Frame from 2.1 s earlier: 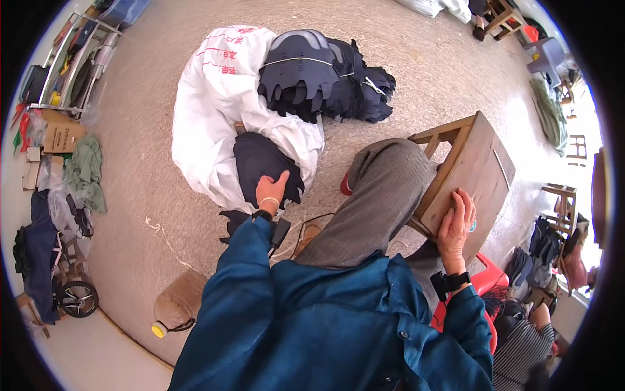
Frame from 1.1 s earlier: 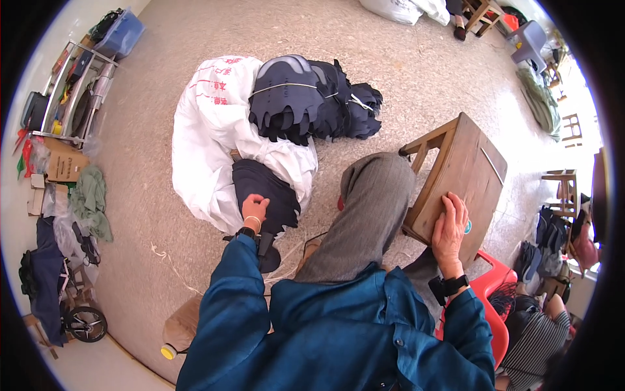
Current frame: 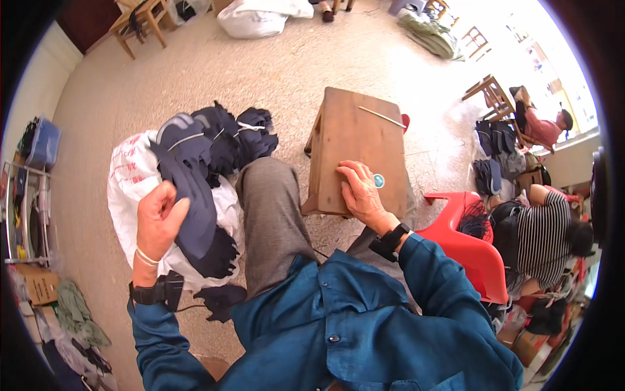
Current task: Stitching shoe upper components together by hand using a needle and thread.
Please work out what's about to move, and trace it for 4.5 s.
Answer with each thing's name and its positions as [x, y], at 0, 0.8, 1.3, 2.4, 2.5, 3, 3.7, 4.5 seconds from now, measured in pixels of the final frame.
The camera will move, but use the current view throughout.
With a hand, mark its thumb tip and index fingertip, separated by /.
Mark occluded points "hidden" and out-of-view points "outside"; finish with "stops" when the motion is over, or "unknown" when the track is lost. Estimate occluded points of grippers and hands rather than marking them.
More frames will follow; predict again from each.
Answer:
navy fabric shoe upper: [189, 200] [350, 162] [347, 166] [358, 176] stops
left hand: [184, 199]/[169, 208] [376, 198]/[366, 198] [349, 196]/[346, 188] [345, 191]/[337, 173] [346, 180]/[335, 174] [349, 193]/[352, 208] [349, 217]/[344, 223] [365, 216]/[360, 219]
right hand: [348, 184]/[343, 169] [405, 205]/[401, 200] [363, 217]/[356, 233] [373, 226]/[375, 220] [384, 221]/[385, 215] [370, 265]/[372, 263] [427, 264]/[425, 263] [470, 245]/[467, 248]

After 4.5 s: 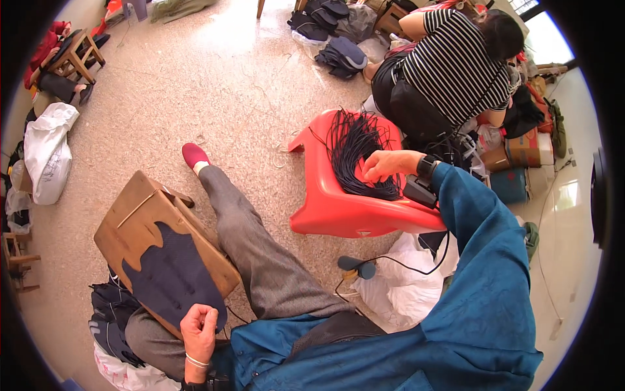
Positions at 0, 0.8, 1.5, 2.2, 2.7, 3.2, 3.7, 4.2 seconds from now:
bundle of black cords: [353, 154] [371, 138] [330, 325] [275, 309] [286, 306] [263, 320] [259, 327] [268, 324]
single black cord: hidden hidden hidden hidden hidden hidden [225, 347] [215, 325]
left hand: [214, 309]/[214, 314] [216, 306]/[216, 311] [320, 340]/[297, 320] [253, 335]/[239, 326] [257, 320]/[255, 315] [211, 329]/[224, 336] [221, 348]/[227, 356] [173, 324]/[191, 331]
right hand: [367, 178]/[367, 181] [380, 138]/[373, 134] [343, 373]/[320, 360] [324, 299]/[314, 289] [325, 302]/[313, 291] [288, 322]/[273, 312] [266, 348]/[234, 332] [236, 359]/[228, 354]

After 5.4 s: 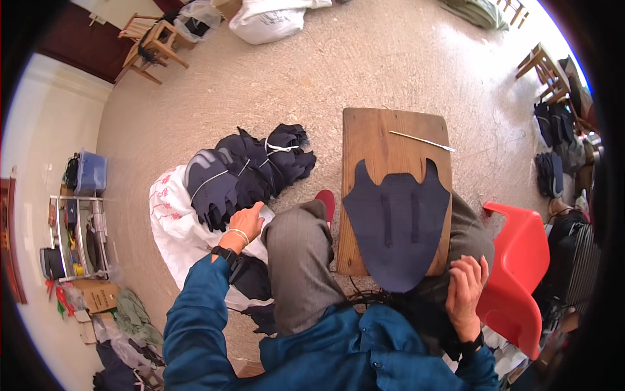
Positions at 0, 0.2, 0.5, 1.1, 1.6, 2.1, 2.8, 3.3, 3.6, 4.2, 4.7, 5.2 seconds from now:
single black cord: [444, 256] [447, 251] [449, 267] [447, 270] [448, 266] [443, 264] [394, 308] [418, 296] [399, 294] [405, 290] [394, 303] [393, 302]
left hand: [262, 216]/[262, 203] [274, 187]/[274, 176] [273, 171]/[269, 161] [258, 180]/[250, 172] [266, 176]/[263, 162] [286, 250]/[294, 245] [394, 321]/[399, 319] [388, 297]/[389, 299] [387, 289]/[388, 297] [403, 292]/[408, 281] [382, 287]/[388, 285] [383, 287]/[387, 290]
right hand: [457, 276]/[455, 271] [462, 281]/[460, 275] [462, 287]/[463, 281] [464, 274]/[462, 271] [461, 278]/[461, 270] [451, 287]/[449, 286] [397, 318]/[390, 312] [445, 291]/[432, 290] [413, 295]/[408, 284] [411, 296]/[408, 291] [398, 307]/[397, 302] [397, 305]/[394, 304]

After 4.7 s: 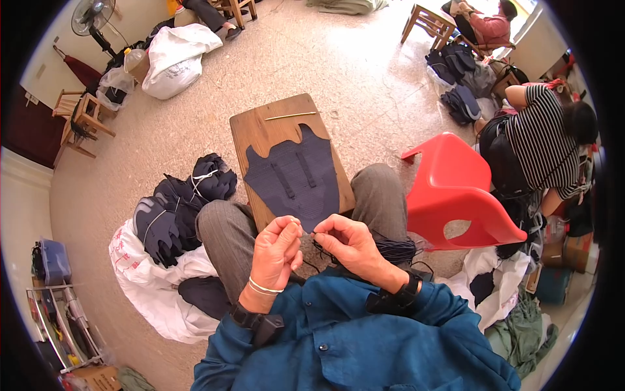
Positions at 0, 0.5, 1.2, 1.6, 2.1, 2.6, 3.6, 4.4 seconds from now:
single black cord: [311, 235] [309, 233] [308, 232] [304, 235] [304, 234] [309, 235] [314, 235] [360, 233]
left hand: [291, 222]/[297, 221] [290, 221]/[297, 223] [295, 226]/[295, 226] [294, 227]/[292, 231] [293, 228]/[294, 233] [297, 227]/[300, 234] [305, 231]/[308, 234] [349, 249]/[355, 238]
right hand: [316, 236]/[316, 235] [315, 234]/[314, 237] [316, 235]/[317, 238] [314, 239]/[315, 236] [316, 236]/[315, 233] [318, 238]/[317, 233] [322, 235]/[322, 233] [370, 195]/[362, 194]

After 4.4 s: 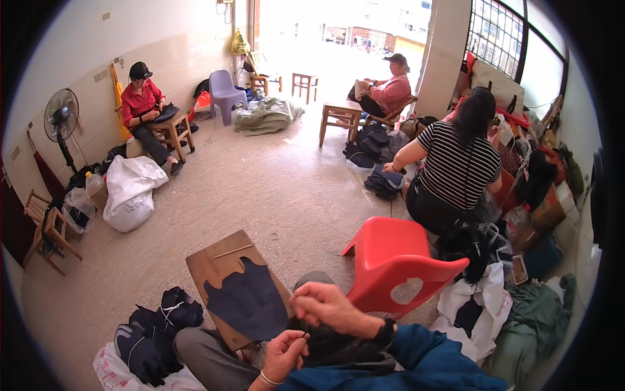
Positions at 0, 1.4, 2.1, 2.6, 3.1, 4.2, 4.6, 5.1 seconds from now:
single black cord: [305, 327] [354, 259] [305, 331] [315, 330] [328, 294] [329, 292] stops
left hand: [303, 342]/[306, 333] [310, 332]/[316, 334] [286, 319]/[295, 321] [273, 318]/[282, 319] [277, 329]/[278, 324] [258, 337]/[260, 327] [254, 331]/[255, 319] [255, 330]/[255, 319]
right hand: [298, 299]/[293, 300] [378, 253]/[373, 255] [333, 349]/[331, 351] [351, 306]/[350, 303] [286, 324]/[283, 324] [281, 332]/[278, 334] [273, 338]/[277, 338] [272, 337]/[276, 336]

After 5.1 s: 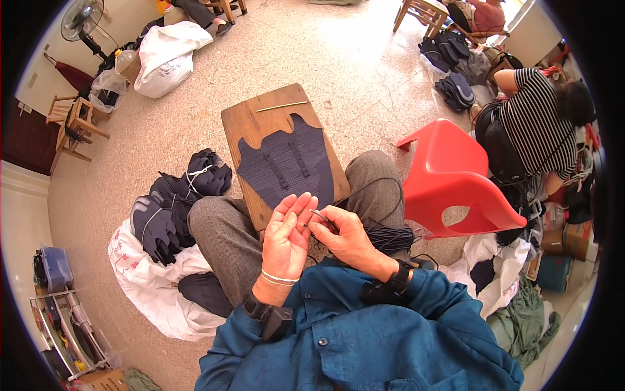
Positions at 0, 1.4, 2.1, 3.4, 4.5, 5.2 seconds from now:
single black cord: [394, 180] [391, 179] [387, 179] [384, 175] [292, 200] [256, 208]
left hand: [291, 211]/[294, 196] [291, 208]/[296, 194] [290, 205]/[294, 188] [293, 214]/[301, 210] [164, 167]/[168, 157] [299, 187]/[298, 183]
right hand: [310, 224]/[314, 224] [307, 224]/[311, 224] [309, 221]/[307, 222] [310, 221]/[309, 222] [394, 137]/[379, 136] [319, 168]/[319, 167]

